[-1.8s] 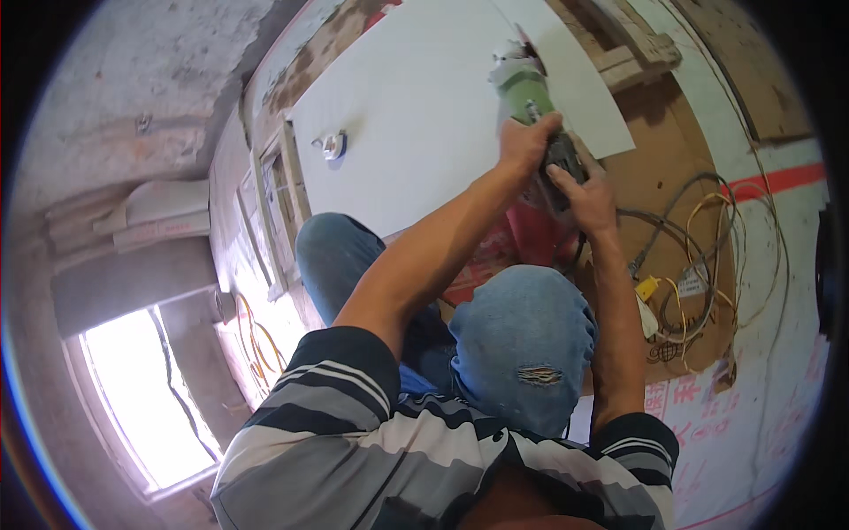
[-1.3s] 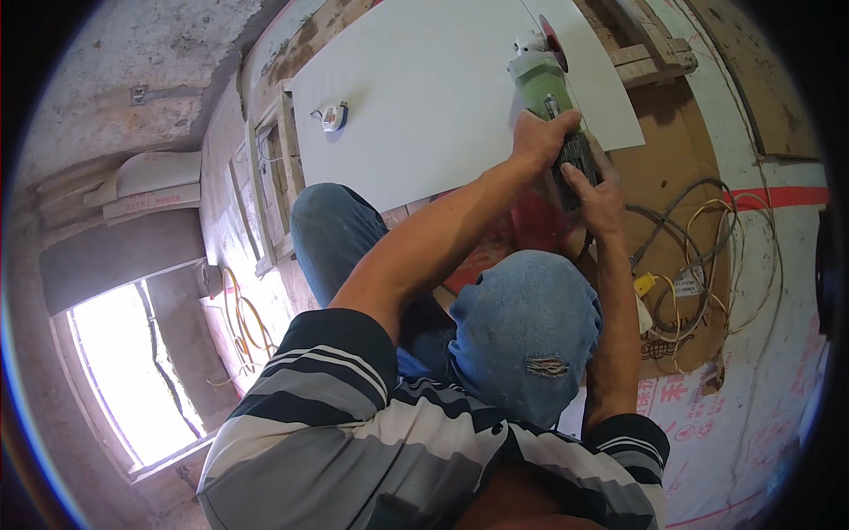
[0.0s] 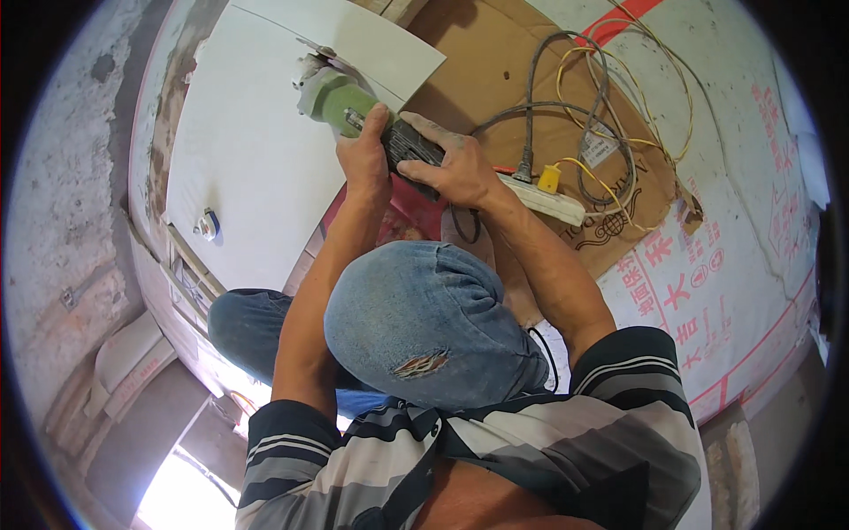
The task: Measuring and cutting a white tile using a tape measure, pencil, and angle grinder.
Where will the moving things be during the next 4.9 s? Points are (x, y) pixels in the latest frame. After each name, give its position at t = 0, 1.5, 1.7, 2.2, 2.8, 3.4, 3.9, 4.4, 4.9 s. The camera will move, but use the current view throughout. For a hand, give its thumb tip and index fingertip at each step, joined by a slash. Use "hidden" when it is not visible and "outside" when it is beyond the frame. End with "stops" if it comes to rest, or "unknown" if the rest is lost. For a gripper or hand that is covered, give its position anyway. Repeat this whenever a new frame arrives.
green angle grinder: (363, 119) (384, 134) (387, 136) (399, 144) (413, 148) (421, 155) (416, 151) stops
left hand: (380, 109)/(373, 107) (399, 130)/(396, 129) (407, 134)/(404, 133) (422, 139)/(415, 138) (430, 135)/(423, 137) (434, 140)/(420, 137) (432, 136)/(420, 135) stops
right hand: (406, 169)/(413, 120) (434, 194)/(440, 139) (438, 198)/(443, 141) (450, 204)/(453, 150) (463, 208)/(465, 155) (473, 222)/(476, 168) (471, 214)/(472, 160) stops

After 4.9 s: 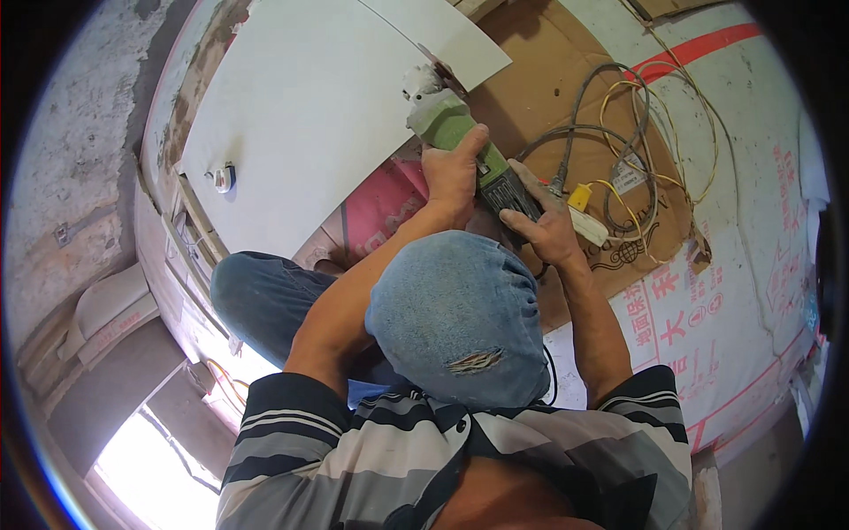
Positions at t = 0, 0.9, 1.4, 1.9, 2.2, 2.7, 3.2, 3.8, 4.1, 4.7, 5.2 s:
green angle grinder: (466, 140) (455, 130) (338, 24) (347, 28) (348, 31) (361, 39) (367, 45) (376, 54) (382, 61) (399, 78) (418, 94)
left hand: (481, 130)/(467, 127) (469, 116)/(456, 108) (348, 5)/(347, 10) (353, 10)/(353, 15) (355, 10)/(354, 14) (369, 20)/(368, 25) (376, 26)/(374, 31) (386, 37)/(383, 40) (392, 44)/(392, 48) (409, 61)/(409, 65) (430, 81)/(426, 83)
right hand: (506, 215)/(514, 165) (495, 208)/(506, 148) (357, 64)/(373, 18) (364, 64)/(379, 25) (365, 64)/(381, 29) (379, 77)/(395, 40) (386, 85)/(402, 46) (398, 97)/(413, 58) (406, 105)/(423, 61) (427, 129)/(441, 83) (448, 156)/(461, 106)

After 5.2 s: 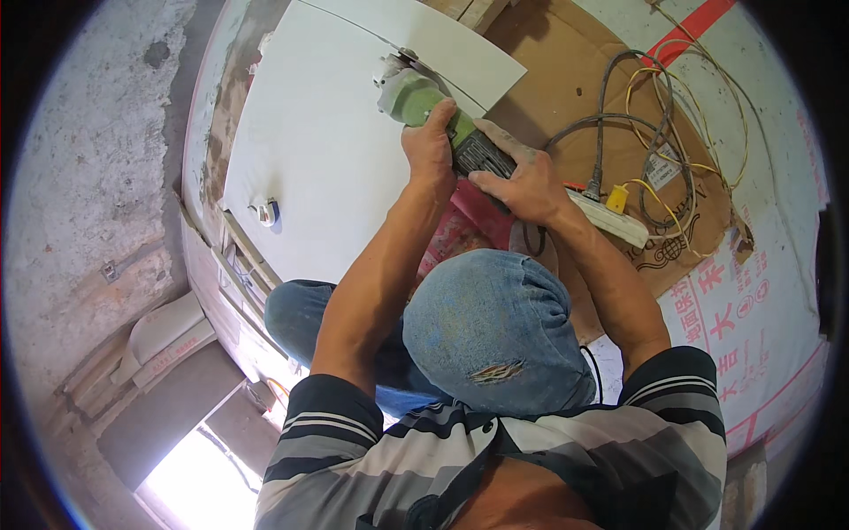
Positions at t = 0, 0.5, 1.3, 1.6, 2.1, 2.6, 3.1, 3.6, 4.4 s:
green angle grinder: (440, 118) (464, 136) (482, 152) (426, 101) (337, 43) (311, 27) (312, 23) (305, 29) (264, 190)
large white tile: (338, 132) (338, 132) (338, 132) (338, 132) (338, 132) (338, 132) (338, 132) (338, 132) (341, 161)
left hand: (450, 102)/(446, 103) (473, 122)/(469, 124) (492, 133)/(486, 136) (435, 81)/(435, 88) (343, 22)/(345, 28) (310, 9)/(318, 12) (301, 7)/(311, 6) (305, 14)/(312, 14) (253, 182)/(263, 171)
right hand: (479, 178)/(484, 124) (500, 202)/(506, 145) (519, 215)/(524, 157) (459, 149)/(464, 101) (352, 64)/(361, 35) (313, 46)/(326, 23) (305, 44)/(319, 17) (319, 58)/(325, 21) (441, 97)/(475, 73)

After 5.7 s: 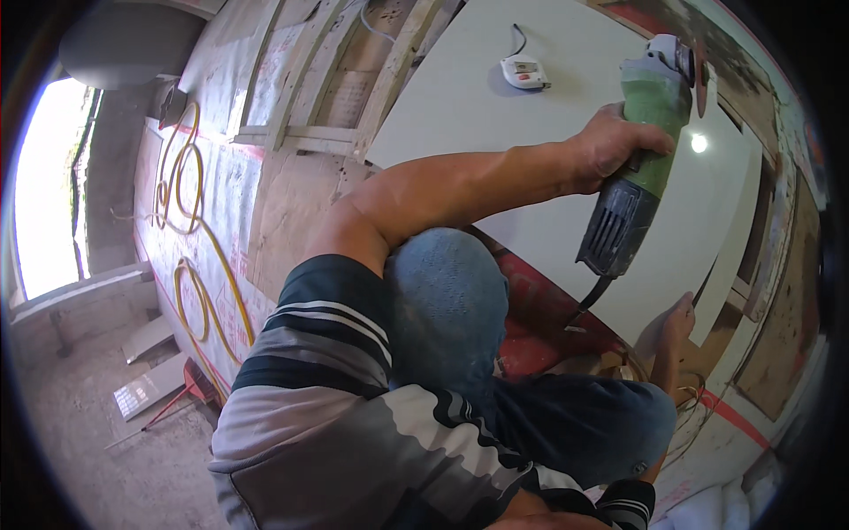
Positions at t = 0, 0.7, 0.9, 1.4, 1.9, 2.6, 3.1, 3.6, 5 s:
green angle grinder: (645, 152) (658, 150) (660, 148) (652, 172) (579, 156) (520, 163) (527, 136) (518, 93) outside
large white tile: (570, 166) (572, 164) (559, 163) (533, 152) (520, 162) (541, 181) (523, 137) (490, 150) (490, 150)
left hand: (666, 144)/(666, 140) (686, 144)/(683, 131) (686, 139)/(683, 126) (680, 163)/(682, 159) (593, 115)/(604, 134) (526, 114)/(537, 122) (526, 101)/(540, 118) (533, 59)/(533, 68) outside
right hand: (688, 292)/(678, 296) (718, 304)/(710, 309) (714, 308)/(706, 314) (576, 327)/(566, 327) (541, 337)/(532, 329) (570, 342)/(574, 342) (539, 290)/(531, 298) (582, 227)/(615, 146) (516, 25)/(529, 27)

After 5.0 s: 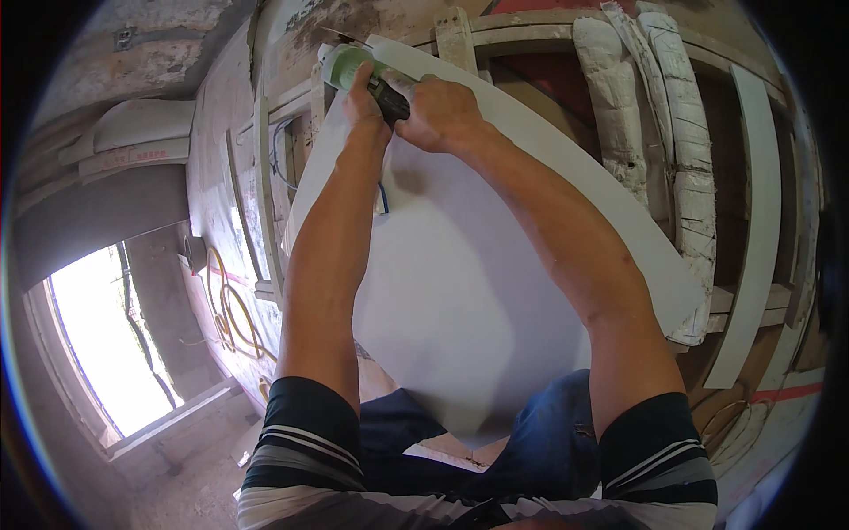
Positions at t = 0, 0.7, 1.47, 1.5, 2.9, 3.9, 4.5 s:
green angle grinder: (365, 79) (363, 80) (367, 82) (367, 81) (376, 86) (394, 93) (402, 97)
left hand: (366, 64)/(374, 66) (363, 63)/(372, 63) (368, 64)/(378, 65) (368, 64)/(378, 65) (379, 67)/(389, 69) (395, 74)/(403, 77) (402, 78)/(409, 79)
right hand: (402, 126)/(422, 108) (411, 122)/(413, 106) (422, 123)/(422, 112) (421, 123)/(421, 112) (430, 132)/(431, 119) (451, 146)/(457, 131) (462, 152)/(465, 138)

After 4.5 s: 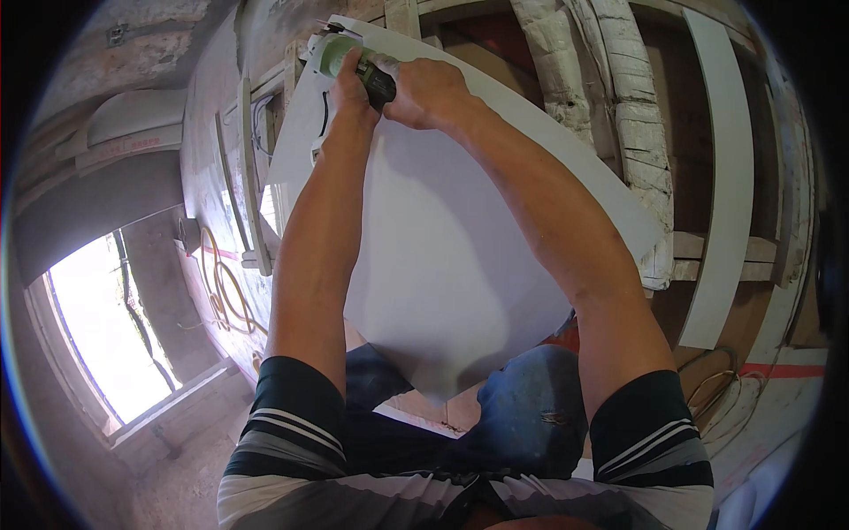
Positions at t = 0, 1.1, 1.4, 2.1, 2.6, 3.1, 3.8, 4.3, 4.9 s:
green angle grinder: (353, 65) (367, 71) (374, 75) (387, 81) (394, 85) (405, 92) (416, 98) (422, 102) (435, 109)
left hand: (356, 49)/(365, 51) (369, 55)/(378, 58) (374, 56)/(382, 58) (386, 62)/(394, 63) (393, 64)/(401, 66) (402, 69)/(407, 70) (415, 75)/(420, 76) (420, 79)/(428, 79) (428, 84)/(441, 87)
right hand: (402, 105)/(409, 95) (407, 119)/(427, 104) (417, 123)/(433, 108) (434, 134)/(449, 116) (452, 139)/(442, 108) (462, 149)/(464, 129) (468, 164)/(485, 143) (476, 170)/(493, 148) (500, 179)/(496, 150)

